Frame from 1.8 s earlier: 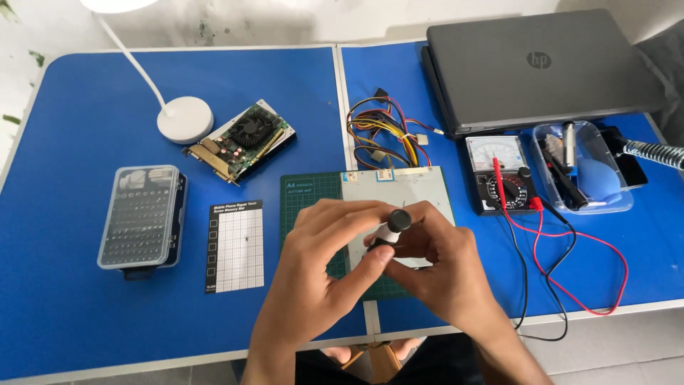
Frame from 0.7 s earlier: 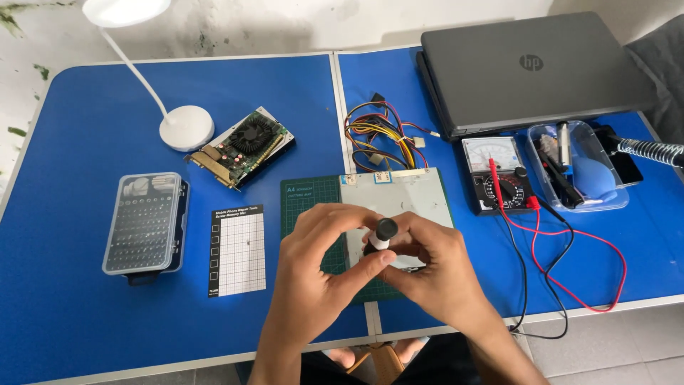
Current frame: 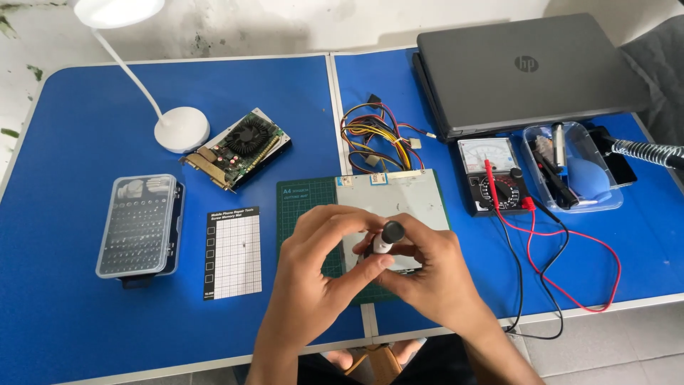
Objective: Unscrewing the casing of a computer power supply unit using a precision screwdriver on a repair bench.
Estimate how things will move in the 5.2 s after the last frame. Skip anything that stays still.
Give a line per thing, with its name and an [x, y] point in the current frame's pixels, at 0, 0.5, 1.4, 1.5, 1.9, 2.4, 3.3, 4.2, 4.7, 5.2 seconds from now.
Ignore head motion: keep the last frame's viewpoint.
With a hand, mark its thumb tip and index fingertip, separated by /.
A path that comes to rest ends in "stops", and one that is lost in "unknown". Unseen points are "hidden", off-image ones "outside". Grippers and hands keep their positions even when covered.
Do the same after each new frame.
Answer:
black and white precision screwdriver: [379, 245] [368, 240] [374, 242] [373, 240] [377, 240] [369, 238] [376, 248] [366, 239] [377, 230] [380, 233]
left hand: [389, 255]/[382, 230] [382, 255]/[380, 220] [382, 253]/[377, 235] [379, 251]/[380, 229] [379, 254]/[385, 217] [370, 250]/[375, 227] [380, 259]/[378, 237] [378, 254]/[374, 227] [352, 255]/[354, 226] [355, 276]/[350, 271]
right hand: [365, 262]/[375, 246] [364, 262]/[367, 239] [359, 265]/[370, 248] [361, 261]/[366, 238] [364, 261]/[366, 253] [367, 265]/[369, 241] [366, 266]/[374, 251] [365, 266]/[368, 242] [365, 260]/[362, 246] [368, 258]/[391, 263]

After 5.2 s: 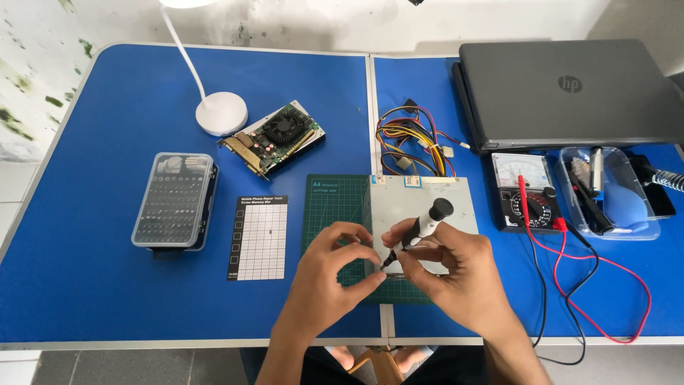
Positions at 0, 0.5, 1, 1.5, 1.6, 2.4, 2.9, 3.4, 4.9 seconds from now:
black and white precision screwdriver: [416, 232] [429, 230] [439, 233] [442, 231] [441, 231] [397, 198] [327, 194] [326, 201] [447, 191]
small metal screw: [382, 267] [384, 266] [385, 266] [371, 256] [369, 254] [347, 238] [267, 230] hidden hidden
left hand: [383, 272]/[379, 267] [384, 271]/[382, 270] [382, 266]/[381, 264] [384, 264]/[380, 266] [383, 264]/[380, 266] [349, 241]/[354, 243] [267, 233]/[271, 234] [263, 231]/[263, 234] [317, 218]/[322, 214]
right hand: [400, 256]/[425, 263] [411, 256]/[430, 262] [419, 255]/[443, 262] [420, 253]/[448, 262] [418, 253]/[446, 261] [379, 221]/[389, 225] [316, 219]/[317, 190] [311, 229]/[315, 197] [421, 218]/[445, 230]

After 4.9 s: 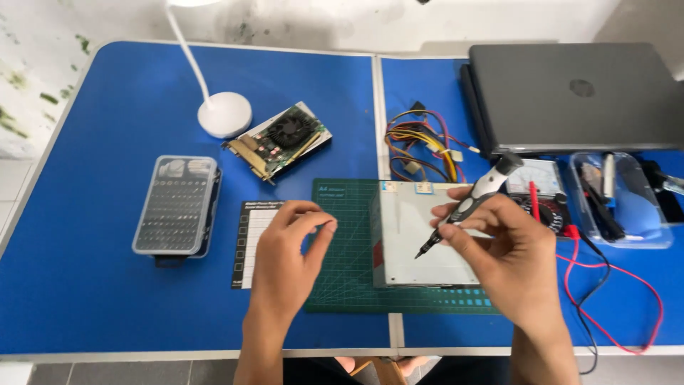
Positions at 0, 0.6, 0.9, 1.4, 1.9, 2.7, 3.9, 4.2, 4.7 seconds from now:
black and white precision screwdriver: [470, 202] [565, 164] [537, 147] [524, 148] [524, 148] [534, 147] [527, 147] stops
left hand: [331, 227]/[335, 223] [478, 197]/[487, 190] [491, 172]/[501, 160] [502, 149]/[514, 135] [506, 147]/[515, 132] [530, 149]/[536, 136] [530, 154]/[536, 138] [530, 155]/[532, 144] [531, 154]/[541, 119]
right hand: [442, 229]/[468, 243] [531, 177]/[545, 170] [513, 163]/[523, 145] [500, 167]/[510, 149] [502, 165]/[513, 148] [496, 158]/[523, 143] [492, 163]/[510, 151] [485, 167]/[507, 149] [489, 165]/[513, 143]

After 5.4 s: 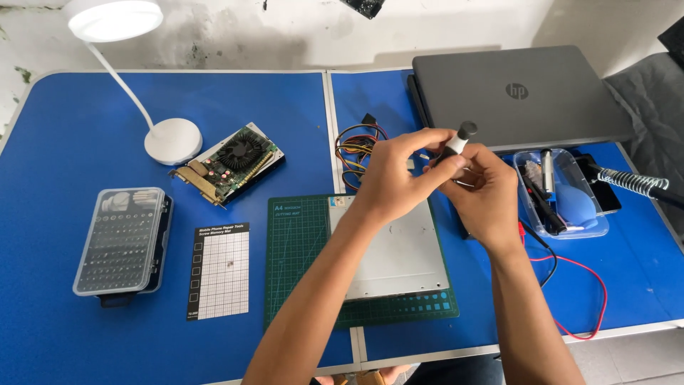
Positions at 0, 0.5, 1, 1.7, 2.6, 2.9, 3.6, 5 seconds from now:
right hand: [426, 172]/[440, 158] [426, 170]/[437, 161] [426, 174]/[431, 163] [422, 173]/[431, 160] [424, 177]/[433, 170] [430, 178]/[432, 170] [432, 177]/[434, 169] [422, 175]/[429, 162]

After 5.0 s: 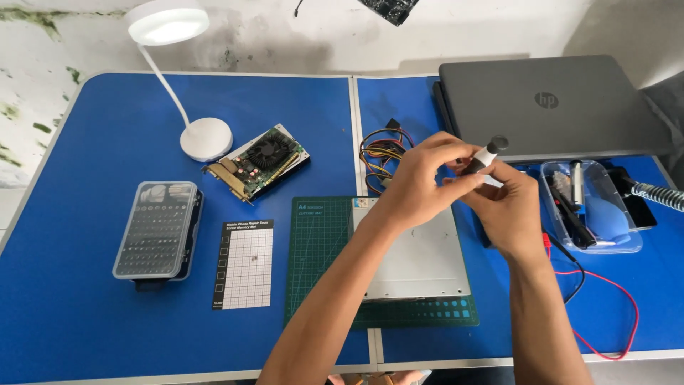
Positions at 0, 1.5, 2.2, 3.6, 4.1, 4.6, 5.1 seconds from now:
black and white precision screwdriver: [474, 166] [489, 163] [510, 166] [488, 163] [482, 163] stops
left hand: [486, 173]/[488, 150] [433, 202]/[442, 196] [439, 197]/[438, 192] [451, 180]/[464, 158] [484, 159]/[499, 139] [498, 167]/[507, 145] [495, 164]/[498, 140]
right hand: [448, 180]/[455, 167] [468, 180]/[458, 167] [480, 184]/[470, 168] [461, 185]/[464, 163] [452, 186]/[453, 166] [453, 183]/[460, 164] [452, 179]/[463, 164]

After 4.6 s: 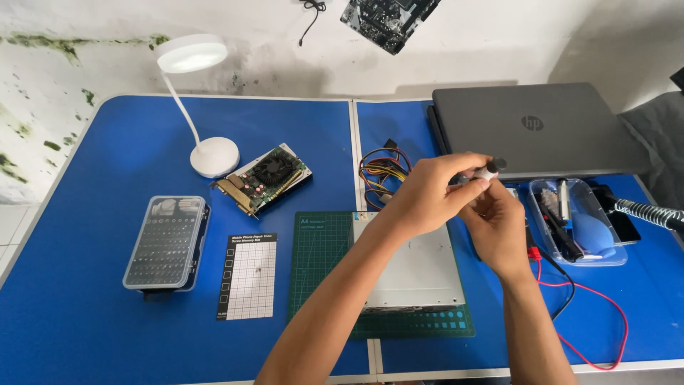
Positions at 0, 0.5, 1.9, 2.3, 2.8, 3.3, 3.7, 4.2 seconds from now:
black and white precision screwdriver: [476, 181] [472, 179] [472, 179] [474, 183] [483, 184] [544, 225] [535, 260] [534, 270]
small metal screw: hidden hidden hidden [434, 213] [412, 215] [384, 217] [264, 255] hidden
left hand: [486, 182]/[494, 163] [484, 180]/[486, 158] [481, 187]/[478, 149] [434, 220]/[438, 204] [432, 211]/[431, 209] [384, 220]/[382, 219] [261, 258]/[264, 256] [256, 271]/[256, 269]
right hand: [447, 197]/[452, 180] [445, 194]/[455, 180] [456, 195]/[460, 180] [460, 200]/[461, 184] [464, 200]/[465, 185] [515, 231]/[523, 218] [496, 260]/[507, 248] [499, 272]/[502, 261]

